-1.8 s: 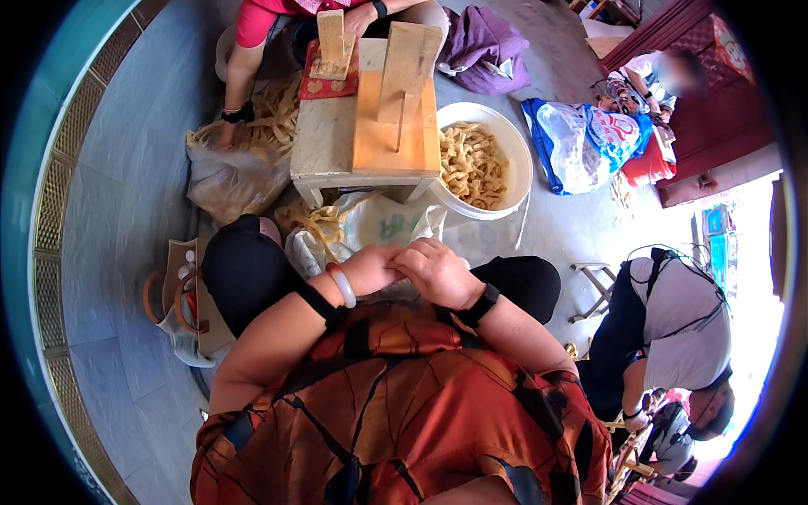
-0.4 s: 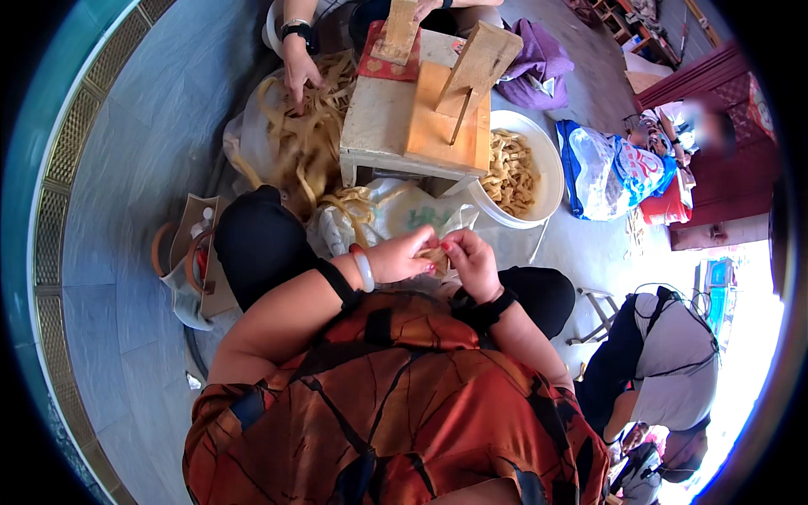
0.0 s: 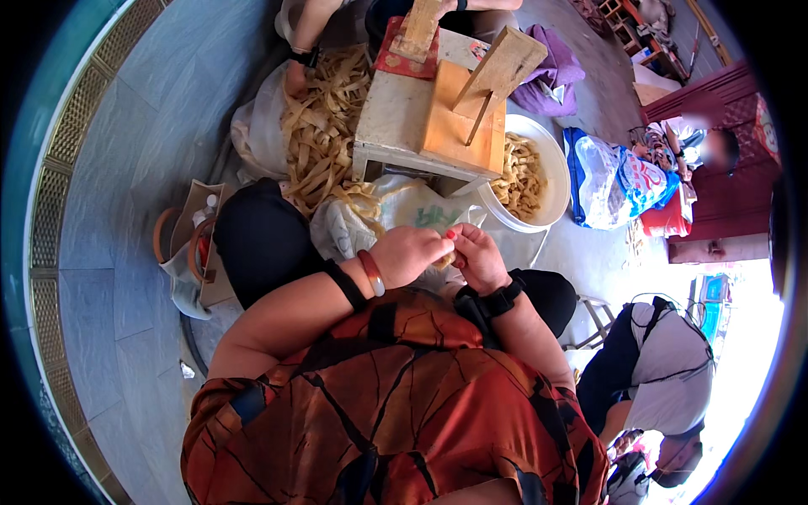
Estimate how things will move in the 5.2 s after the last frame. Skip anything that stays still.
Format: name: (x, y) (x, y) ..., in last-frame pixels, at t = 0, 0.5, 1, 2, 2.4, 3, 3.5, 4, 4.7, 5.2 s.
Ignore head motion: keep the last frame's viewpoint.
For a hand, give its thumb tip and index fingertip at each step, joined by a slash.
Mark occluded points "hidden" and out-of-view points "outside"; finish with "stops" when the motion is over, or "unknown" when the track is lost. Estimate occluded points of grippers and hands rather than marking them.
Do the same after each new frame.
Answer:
long tan tofu skin strip: (443, 259) (435, 238) (437, 232) (430, 246) (426, 237) (464, 127) (445, 242) (485, 217) (445, 259) (454, 250)
left hand: (439, 255)/(448, 246) (435, 241)/(436, 229) (435, 241)/(439, 233) (422, 212)/(425, 205) (428, 208)/(423, 209) (451, 129)/(440, 132) (445, 246)/(447, 246) (459, 234)/(459, 244) (441, 266)/(446, 255) (443, 245)/(451, 237)
right hand: (454, 230)/(447, 236) (442, 248)/(442, 227) (445, 247)/(445, 236) (457, 245)/(466, 236) (452, 250)/(459, 246) (494, 148)/(495, 143) (451, 255)/(451, 239) (526, 248)/(522, 239) (451, 249)/(454, 248) (456, 231)/(452, 230)

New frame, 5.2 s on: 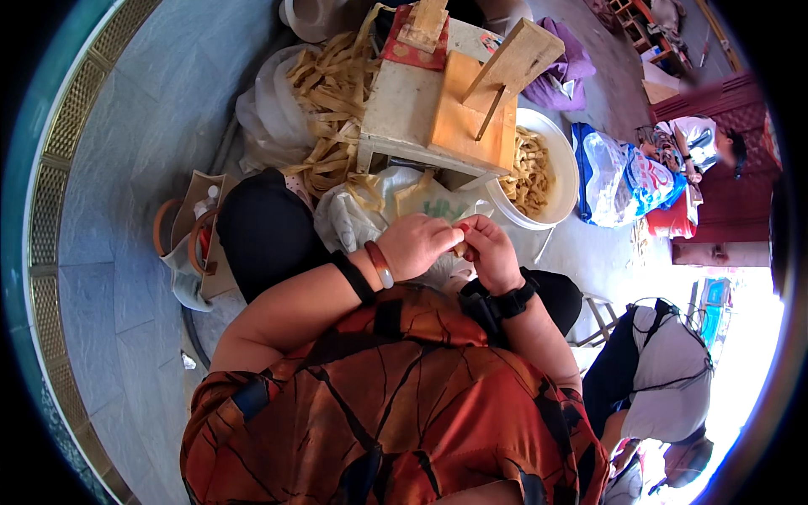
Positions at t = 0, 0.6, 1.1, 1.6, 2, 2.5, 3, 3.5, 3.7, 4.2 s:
long tan tofu skin strip: (460, 247) (451, 237) (444, 222) (443, 227) (430, 221) (421, 215) (409, 203) (441, 230) (468, 188) (429, 124)
left hand: (448, 242)/(457, 235) (441, 236)/(446, 233) (436, 229)/(442, 223) (434, 218)/(438, 220) (415, 190)/(414, 193) (412, 187)/(410, 190) (396, 171)/(403, 178) (441, 204)/(438, 204) (447, 183)/(440, 187) (437, 141)/(427, 134)
right hand: (462, 228)/(458, 226) (466, 233)/(470, 226) (444, 245)/(451, 231) (445, 244)/(449, 251) (462, 241)/(472, 231) (469, 241)/(475, 237) (446, 235)/(446, 215) (463, 243)/(468, 237) (499, 196)/(502, 190) (514, 175)/(515, 159)

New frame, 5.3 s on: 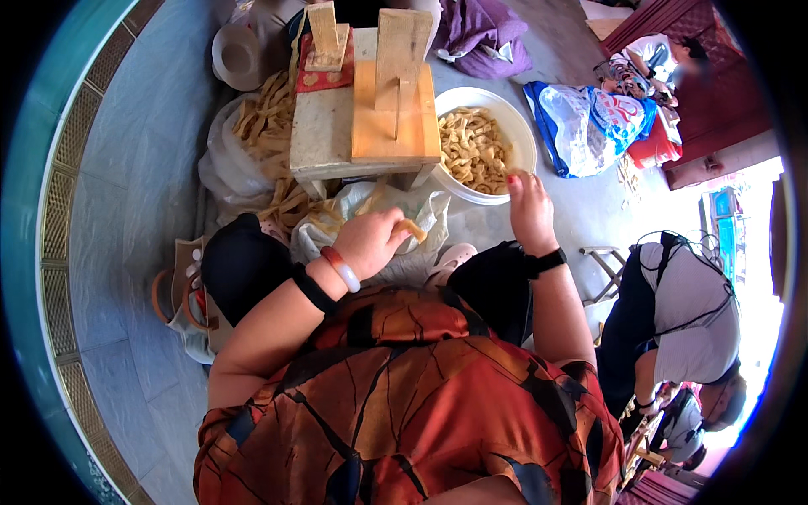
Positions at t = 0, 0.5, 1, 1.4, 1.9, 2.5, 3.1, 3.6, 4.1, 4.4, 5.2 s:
long tan tofu skin strip: (410, 229) (401, 243) (377, 212) (394, 232) (385, 213) (406, 240) (399, 227) (400, 227) (387, 244) (394, 214) (399, 207)
left hand: (412, 234)/(403, 230) (402, 239)/(401, 250) (376, 215)/(389, 208) (393, 239)/(404, 229) (378, 220)/(394, 202) (405, 242)/(411, 234) (396, 230)/(395, 227) (389, 228)/(397, 227) (383, 210)/(384, 213) (382, 204)/(382, 217) (400, 204)/(402, 205)
right hand: (508, 187)/(507, 191) (416, 243)/(408, 235) (401, 265)/(385, 253) (405, 242)/(398, 219) (399, 259)/(388, 245) (411, 222)/(412, 226) (412, 226)/(408, 212) (399, 239)/(406, 241) (396, 248)/(399, 235) (420, 218)/(424, 210) (413, 217)/(404, 196)

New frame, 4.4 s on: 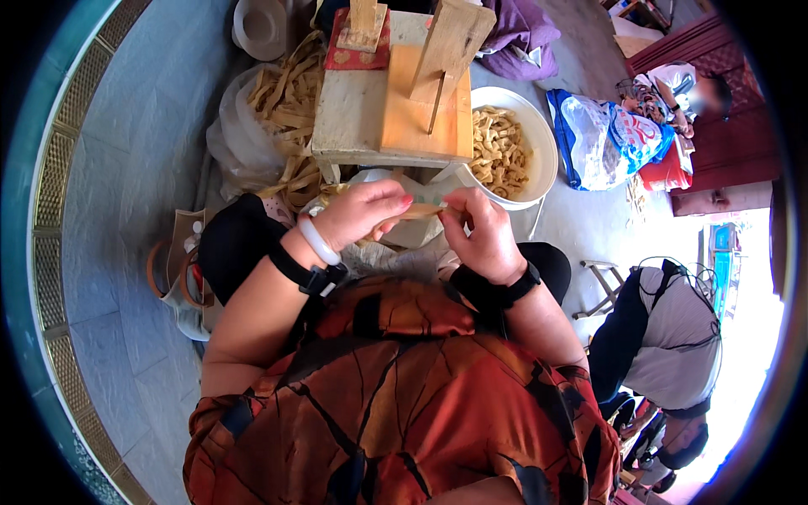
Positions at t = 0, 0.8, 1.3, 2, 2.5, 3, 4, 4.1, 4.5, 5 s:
long tan tofu skin strip: (419, 211) (424, 204) (416, 206) (419, 229) (420, 226) (410, 214) (406, 241) (396, 235) (431, 167) (428, 171)
left hand: (408, 200)/(405, 213) (426, 201)/(426, 202) (384, 223)/(396, 224) (416, 235)/(421, 217) (411, 227)/(416, 212) (408, 230)/(410, 221) (405, 209)/(408, 201) (395, 201)/(394, 196) (413, 166)/(400, 167) (418, 169)/(407, 172)
right hand: (445, 218)/(451, 211) (437, 217)/(433, 194) (458, 219)/(452, 208) (432, 209)/(429, 213) (426, 237)/(421, 209) (425, 231)/(424, 222) (419, 249)/(424, 239) (428, 256)/(432, 248) (459, 176)/(459, 168) (484, 163)/(486, 145)

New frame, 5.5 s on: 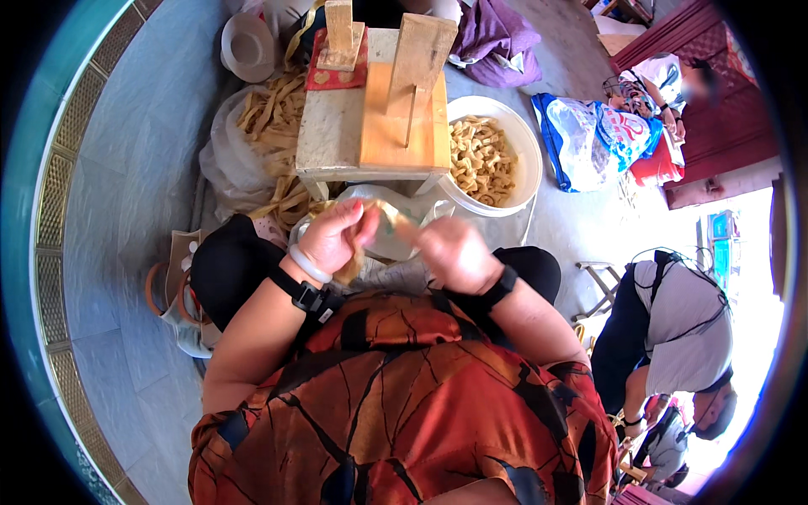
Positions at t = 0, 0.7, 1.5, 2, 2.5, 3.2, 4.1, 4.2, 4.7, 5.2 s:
long tan tofu skin strip: (383, 212) (400, 270) (393, 232) (378, 240) (378, 247) (406, 129) (376, 213) (383, 220) (400, 243) (398, 234)
left hand: (366, 218)/(370, 228) (399, 263)/(406, 253) (393, 239)/(396, 227) (366, 201)/(373, 205) (375, 211)/(375, 208) (390, 121)/(379, 123) (356, 210)/(363, 227) (372, 217)/(383, 213) (400, 251)/(400, 238) (391, 239)/(394, 236)
right hand: (427, 244)/(413, 227) (405, 248)/(405, 243) (405, 242)/(406, 235) (405, 255)/(421, 265) (407, 261)/(415, 252) (431, 139)/(432, 134) (424, 246)/(407, 232) (403, 272)/(385, 259) (406, 223)/(403, 227) (412, 237)/(412, 225)

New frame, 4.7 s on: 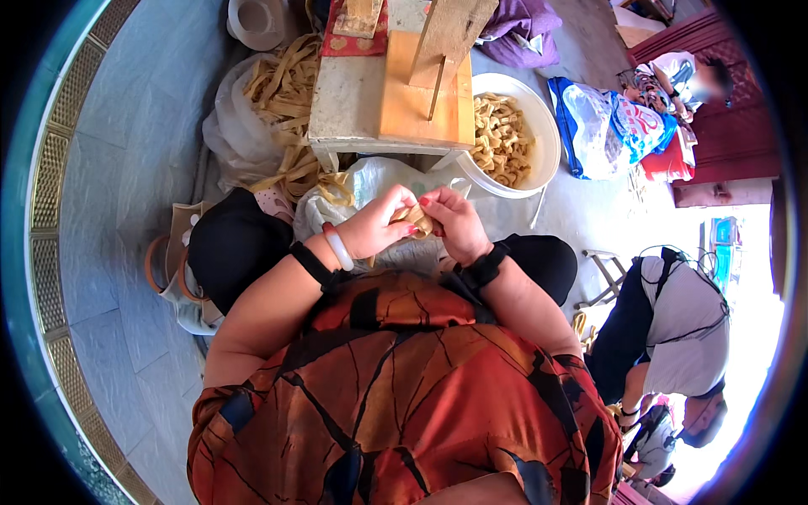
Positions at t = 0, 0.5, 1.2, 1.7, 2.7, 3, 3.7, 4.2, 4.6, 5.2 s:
long tan tofu skin strip: (417, 220) (415, 210) (397, 218) (406, 230) (411, 185) (414, 224) (419, 228) (423, 231) (416, 217) (414, 217)
left hand: (417, 228)/(418, 214) (408, 215)/(411, 212) (389, 182)/(391, 189) (401, 201)/(402, 195) (409, 205)/(416, 216) (420, 231)/(420, 231) (410, 241)/(412, 231) (414, 234)/(425, 219) (412, 222)/(411, 209) (405, 214)/(413, 207)
right hand: (424, 199)/(421, 203) (430, 214)/(430, 201) (420, 235)/(430, 253) (427, 243)/(428, 234) (417, 233)/(416, 209) (429, 226)/(422, 215) (422, 247)/(418, 238) (431, 207)/(424, 210) (425, 217)/(424, 203) (423, 217)/(424, 219)

